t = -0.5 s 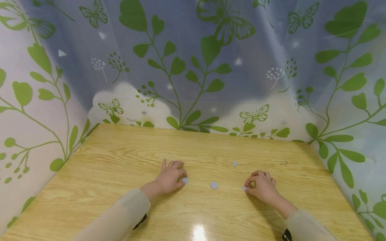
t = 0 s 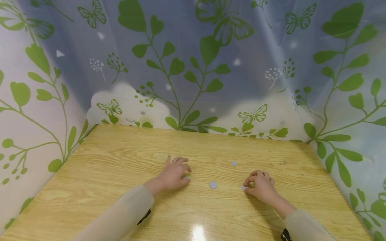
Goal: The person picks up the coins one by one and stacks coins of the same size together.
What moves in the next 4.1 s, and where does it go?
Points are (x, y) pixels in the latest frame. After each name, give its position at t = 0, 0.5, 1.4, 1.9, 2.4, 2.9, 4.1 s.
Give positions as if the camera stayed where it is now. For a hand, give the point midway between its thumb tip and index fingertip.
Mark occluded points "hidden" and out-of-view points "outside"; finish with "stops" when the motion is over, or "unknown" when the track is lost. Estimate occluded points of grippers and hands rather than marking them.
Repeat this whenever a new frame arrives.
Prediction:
small silver coin: (233, 163) (233, 163) (233, 163) (234, 164) (235, 167) hidden (233, 171)
left hand: (191, 174) (214, 163) (233, 160) (233, 161) (234, 166) (231, 166) (230, 166)

